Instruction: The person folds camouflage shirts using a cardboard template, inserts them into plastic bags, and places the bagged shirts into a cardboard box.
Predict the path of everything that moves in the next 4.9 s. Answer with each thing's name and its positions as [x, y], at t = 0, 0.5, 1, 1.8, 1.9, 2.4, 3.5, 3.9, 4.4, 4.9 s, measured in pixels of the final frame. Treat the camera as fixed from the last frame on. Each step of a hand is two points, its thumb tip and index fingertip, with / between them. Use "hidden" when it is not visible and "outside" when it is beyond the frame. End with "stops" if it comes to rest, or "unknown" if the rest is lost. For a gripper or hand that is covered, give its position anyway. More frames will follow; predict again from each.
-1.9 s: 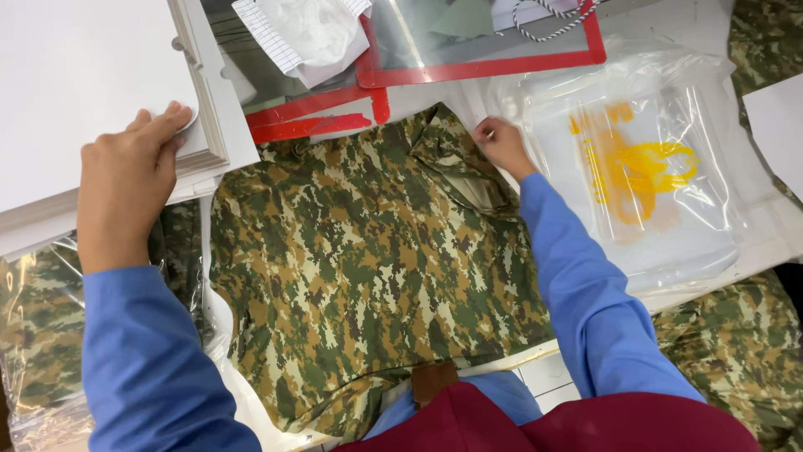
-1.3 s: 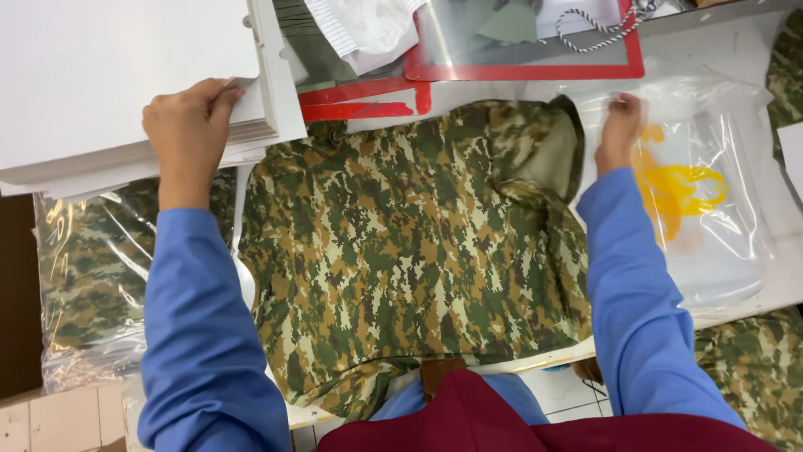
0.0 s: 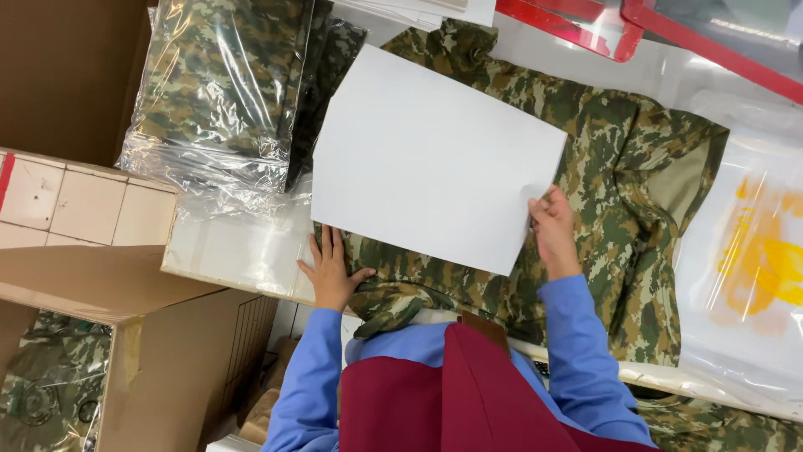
camouflage shirt: [540, 201] [540, 201] [540, 201] [540, 201] [540, 201] [540, 201] [530, 192] [535, 189] [535, 176] [550, 170]
white cardboard template: [434, 163] [421, 182] [417, 183] [416, 177] [416, 177] [418, 178] [424, 159] stops
left hand: [374, 271]/[336, 228] [372, 267]/[323, 231] [357, 267]/[303, 252] [345, 274]/[321, 258] [349, 252]/[324, 229] [357, 247]/[329, 229] [355, 296]/[326, 321] [378, 276]/[359, 300] [391, 161]/[362, 126] [401, 151]/[398, 153]
right hand: [533, 200]/[536, 184] [504, 199]/[518, 184] [494, 201]/[517, 182] [494, 209]/[513, 193] [498, 208]/[518, 195] [494, 219]/[516, 204] [447, 243]/[447, 211] [455, 240]/[449, 216] [464, 209]/[462, 213] [538, 255]/[558, 210]

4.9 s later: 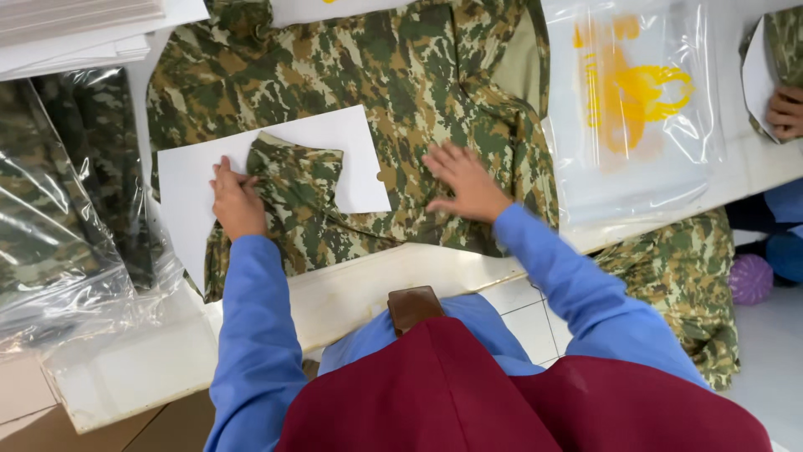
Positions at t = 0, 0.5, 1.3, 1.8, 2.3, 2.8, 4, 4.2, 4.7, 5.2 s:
camouflage shirt: [383, 132] [389, 126] [383, 123] [383, 127] [382, 127] [390, 159] [398, 171] [401, 166] [422, 192] [411, 226]
left hand: [246, 177]/[243, 182] [247, 172]/[241, 182] [247, 172]/[242, 180] [247, 170]/[242, 179] [239, 183]/[245, 184] [270, 202]/[263, 206] [192, 100]/[191, 97] [179, 115]/[175, 102] [222, 208]/[216, 205] [274, 298]/[267, 302]
right hand: [424, 212]/[421, 156] [409, 249]/[392, 208] [586, 98]/[593, 99] [549, 134]/[555, 142] [643, 153]/[645, 164] [572, 170]/[591, 173] [533, 58]/[520, 52] [538, 71]/[527, 65] [589, 134]/[576, 127] [492, 147]/[509, 116]

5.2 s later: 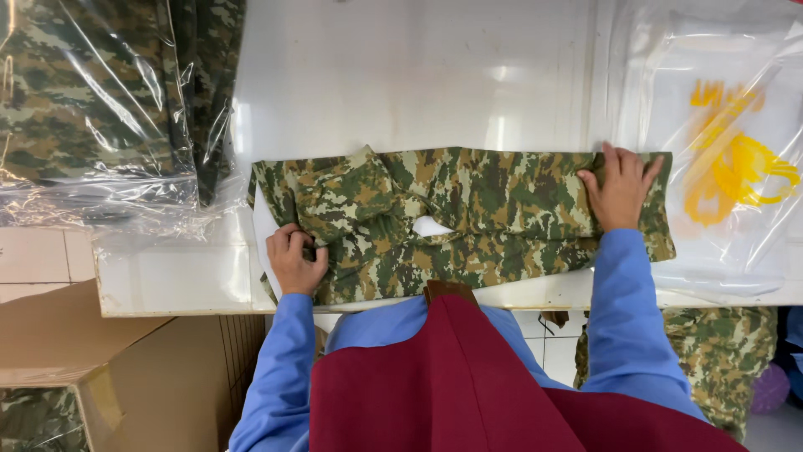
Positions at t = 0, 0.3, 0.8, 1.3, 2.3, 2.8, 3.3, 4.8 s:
camouflage shirt: [464, 220] [482, 210] [516, 177] [524, 177] [521, 173] [514, 178] [506, 162] [528, 172]
white cardboard template: [351, 229] [364, 218] [406, 173] [417, 175] [415, 173] [413, 173] [412, 168] [417, 172]
left hand: [314, 246]/[307, 247] [332, 228]/[321, 227] [366, 202]/[347, 172] [365, 205]/[354, 189] [353, 176]/[343, 178] [344, 178]/[337, 181] [343, 174]/[337, 179] [346, 181]/[340, 185]
right hand: [575, 168]/[604, 142] [620, 157]/[643, 173] [546, 93]/[540, 91] [379, 186]/[396, 185] [379, 163]/[370, 154] unknown

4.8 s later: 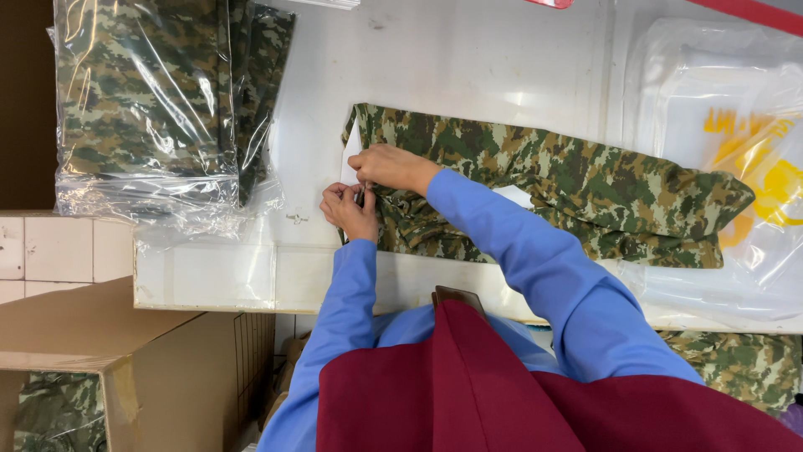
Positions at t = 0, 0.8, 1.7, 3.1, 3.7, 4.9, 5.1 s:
camouflage shirt: [540, 186] [495, 176] [504, 151] [503, 197] stops
white cardboard template: [433, 185] [391, 173] [456, 251] hidden hidden hidden hidden
clear plastic bag with yellow emblem: [759, 182] [759, 182] [759, 182] [750, 163] [553, 171] [447, 158] [406, 168]
left hand: [367, 189]/[361, 192] [321, 182]/[318, 183] [407, 201]/[399, 215] [429, 253]/[396, 216] [511, 222]/[507, 201] [327, 162]/[279, 143] [492, 229]/[474, 179]
right hand: [367, 179]/[375, 177] [632, 173]/[678, 178] [502, 236]/[509, 229] [713, 194]/[718, 177] [503, 220]/[575, 168] [492, 218]/[501, 205] [446, 258]/[453, 254]

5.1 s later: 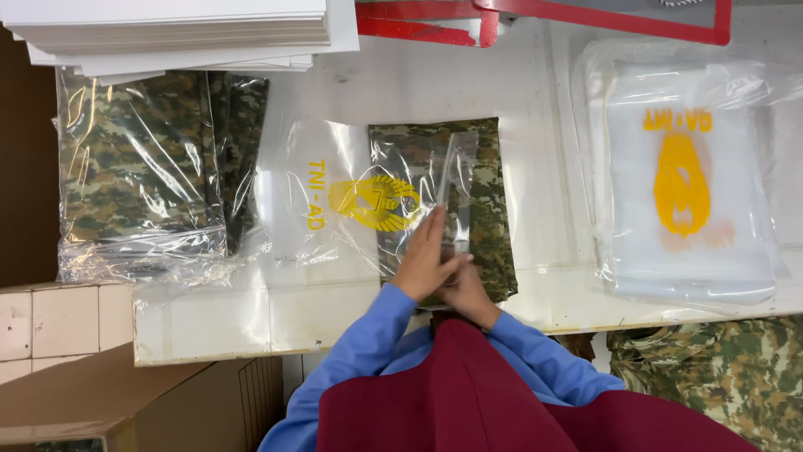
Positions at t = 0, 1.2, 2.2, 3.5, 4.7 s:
clear plastic bag with yellow emblem: [374, 201] [363, 212] [372, 213] [386, 216] [476, 203]
left hand: [460, 246]/[437, 203] [416, 231]/[409, 219] [414, 256]/[413, 259] [422, 274]/[388, 268] [411, 271]/[353, 258]
right hand: [426, 280]/[433, 276] [418, 272]/[410, 273] [413, 269]/[415, 262] [424, 282]/[416, 285] [452, 255]/[447, 251]

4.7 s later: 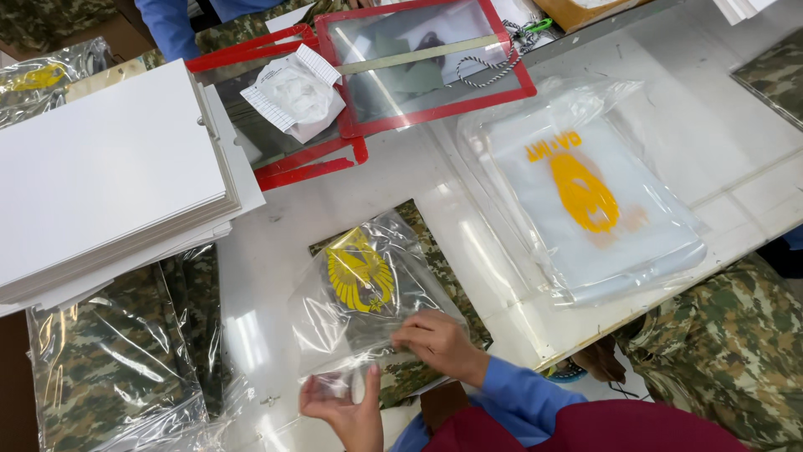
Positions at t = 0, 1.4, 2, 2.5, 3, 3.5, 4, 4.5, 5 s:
clear plastic bag with yellow emblem: [370, 299] [357, 268] [367, 244] [337, 185] [344, 234] [325, 240] [345, 225] [357, 229] [408, 299]
left hand: [372, 368]/[316, 379] [321, 372]/[321, 359] [345, 339]/[322, 314] [300, 242]/[283, 223] [354, 329]/[333, 301] [383, 239]/[383, 225] [412, 234]/[415, 226] [330, 316]/[330, 293] [388, 439]/[392, 398]
right hand: [397, 341]/[391, 339] [446, 303]/[443, 279] [444, 272]/[429, 238] [393, 192]/[393, 163] [407, 217]/[412, 193] [439, 236]/[440, 219] [414, 235]/[419, 219] [444, 259]/[432, 262] [504, 367]/[495, 364]

